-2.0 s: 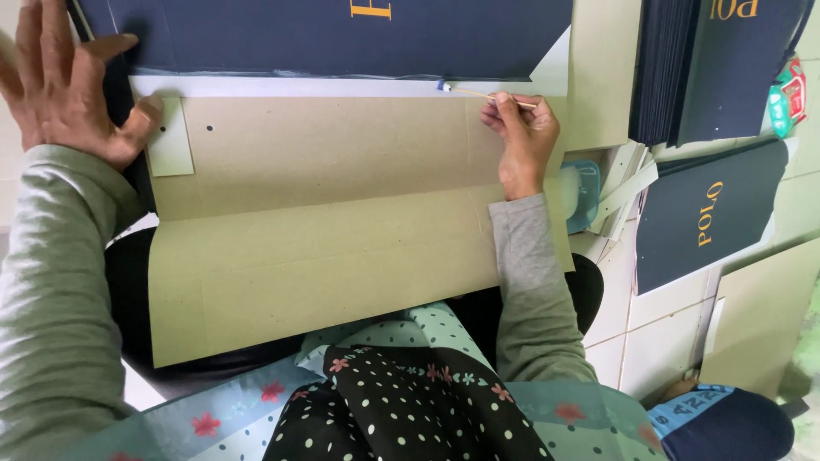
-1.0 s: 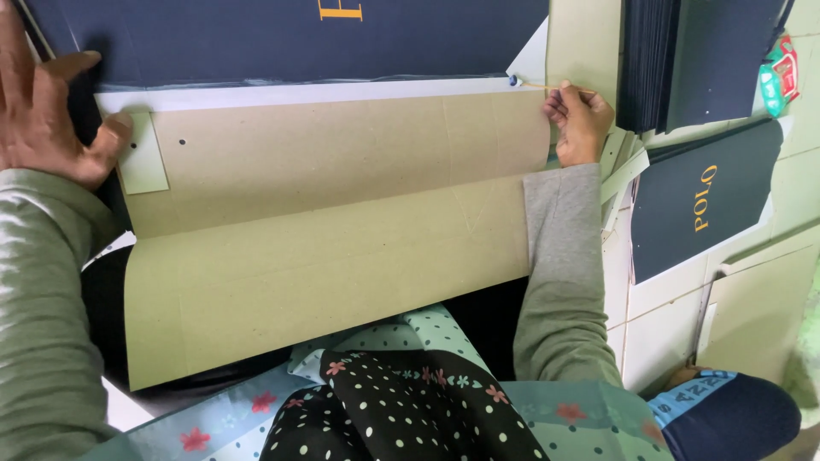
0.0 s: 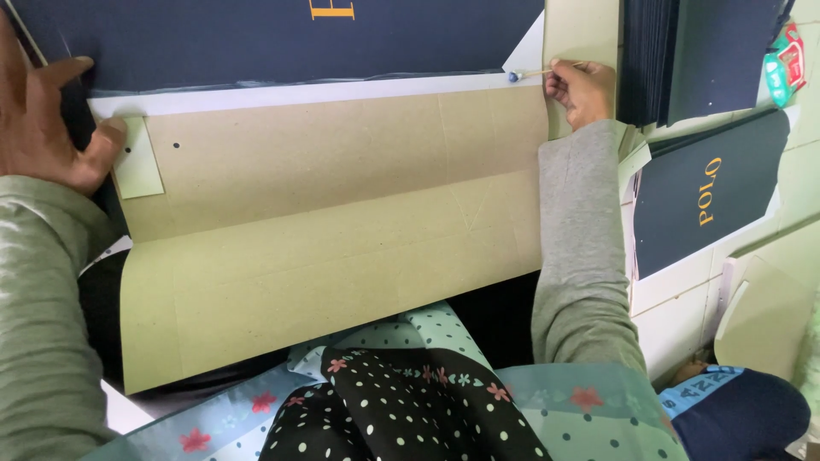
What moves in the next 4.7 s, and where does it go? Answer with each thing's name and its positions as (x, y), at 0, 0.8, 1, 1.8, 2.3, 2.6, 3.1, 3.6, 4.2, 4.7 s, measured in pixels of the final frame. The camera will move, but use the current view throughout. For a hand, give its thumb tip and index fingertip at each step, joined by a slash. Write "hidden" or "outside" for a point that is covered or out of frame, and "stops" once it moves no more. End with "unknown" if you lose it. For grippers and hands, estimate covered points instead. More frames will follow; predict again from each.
thin glue brush with blue tip: (551, 70) (550, 70) (556, 71) (555, 57) (579, 61) (550, 62) (562, 55) (575, 72) (426, 81) (454, 89)
right hand: (555, 64)/(557, 66) (554, 61)/(557, 68) (561, 60)/(567, 63) (565, 40)/(583, 51) (590, 44)/(604, 54) (559, 47)/(577, 57) (578, 41)/(596, 49) (583, 60)/(595, 71) (416, 76)/(434, 84) (456, 83)/(471, 88)

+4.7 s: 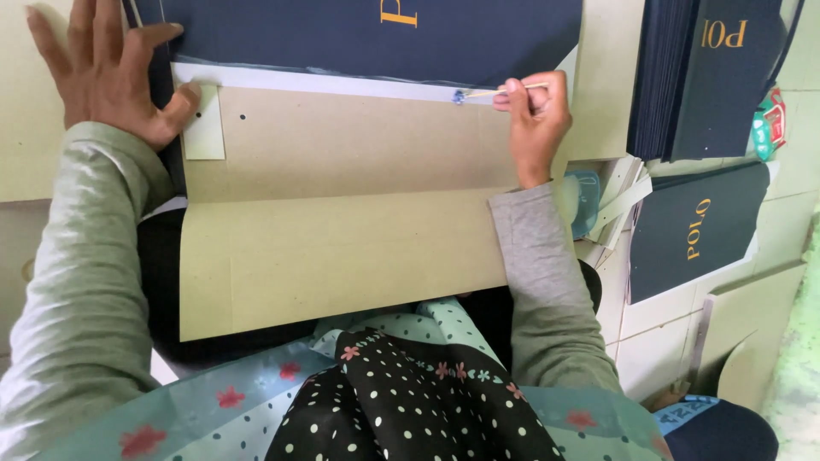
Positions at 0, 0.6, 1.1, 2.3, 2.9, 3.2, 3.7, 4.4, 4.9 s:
thin glue brush with blue tip: (502, 91) (610, 201) (542, 217) stops
navy POLO paper bag: (372, 128) (352, 137) (350, 116) outside (316, 4) (316, 5) (308, 8) stops
left hand: (191, 81)/(167, 27) (156, 77)/(148, 33) (157, 66)/outside (149, 74)/outside (156, 92)/(144, 6) (161, 92)/(145, 5) (137, 64)/(128, 6) (146, 70)/(129, 12) (162, 76)/(135, 17)
right hand: (510, 83)/(525, 89) (621, 204)/(632, 205) (452, 268)/(442, 249) (343, 66)/(346, 50) (343, 64)/(351, 71) (342, 64)/(351, 70) (344, 72)/(349, 72) (346, 74)/(349, 73) (350, 75)/(351, 74)

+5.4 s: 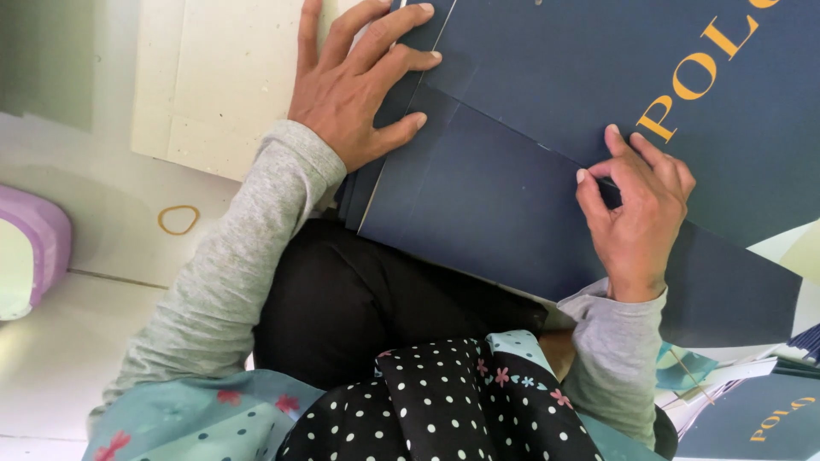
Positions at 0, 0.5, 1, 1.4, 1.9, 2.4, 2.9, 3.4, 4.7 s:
navy POLO paper bag: (602, 118) (600, 131) (594, 144) (585, 144) (575, 145) (572, 147) (551, 134) (563, 138) (561, 133)
left hand: (419, 113)/(427, 64) (439, 121)/(470, 100) (435, 206)/(450, 123) (422, 200)/(432, 117) (416, 197)/(429, 120) (411, 195)/(425, 118) (452, 197)/(471, 121) (467, 192)/(468, 114) (442, 191)/(454, 115)
right hand: (586, 176)/(594, 180) (581, 182)/(591, 186) (572, 187)/(589, 192) (616, 199)/(631, 204) (622, 200)/(640, 209) (620, 198)/(644, 209) (627, 201)/(654, 208) (679, 213)/(704, 221) (620, 237)/(658, 209)

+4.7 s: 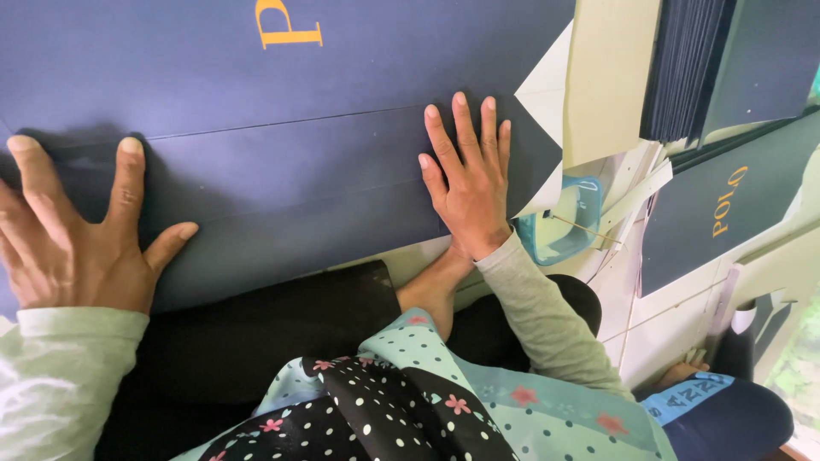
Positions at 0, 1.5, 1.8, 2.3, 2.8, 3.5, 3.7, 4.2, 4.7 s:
navy POLO paper bag: (269, 90) (255, 78) (245, 69) (268, 65) (271, 85) (240, 65) (235, 63) (234, 74) (227, 85)
left hand: (193, 212)/(131, 135) (142, 180)/(43, 115) (152, 184)/(52, 118) (163, 180)/(66, 114) (320, 163)/(277, 99) (228, 92)/(168, 26) (219, 82)/(160, 14) (200, 68)/outside (188, 71)/outside
right hand: (421, 156)/(428, 113) (257, 173)/(246, 117) (164, 191)/(125, 139) (441, 134)/(477, 93) (368, 143)/(394, 93) (421, 68)/(453, 23) (256, 71)/(264, 11) (380, 98)/(393, 52) (469, 98)/(485, 51)

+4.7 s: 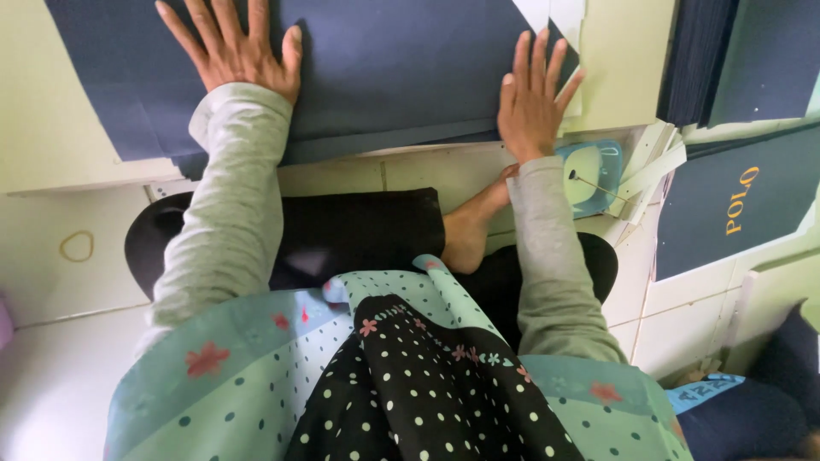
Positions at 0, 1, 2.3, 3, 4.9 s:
navy POLO paper bag: (314, 45) (328, 45) (322, 1) outside outside
left hand: (291, 24)/outside (294, 21)/outside (102, 9)/outside (164, 48)/(102, 12) (348, 100)/(332, 90)
right hand: (510, 78)/(528, 37) (162, 205)/(115, 163) (496, 33)/outside (429, 128)/(446, 78) unknown

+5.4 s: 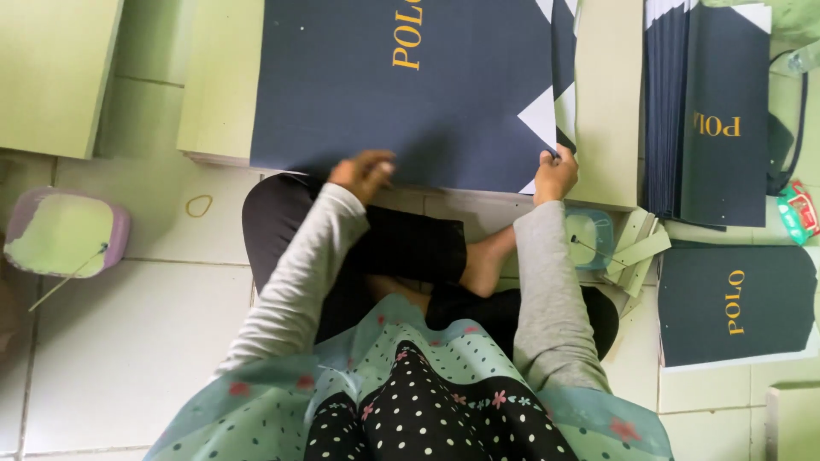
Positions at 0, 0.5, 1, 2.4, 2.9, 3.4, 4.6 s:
navy POLO paper bag: (404, 64) (403, 68) (407, 73) (385, 86) (403, 59) (416, 40) (411, 110)
left hand: (386, 166)/(387, 155) (274, 96)/(261, 80) (269, 76)/(269, 81) (267, 51)/(251, 62) (321, 123)/(288, 90) (394, 135)/(374, 94) (417, 138)/(405, 103)
right hand: (546, 149)/(557, 142) (542, 129)/(549, 126) (559, 122)/(563, 117) (348, 97)/(357, 68) unknown

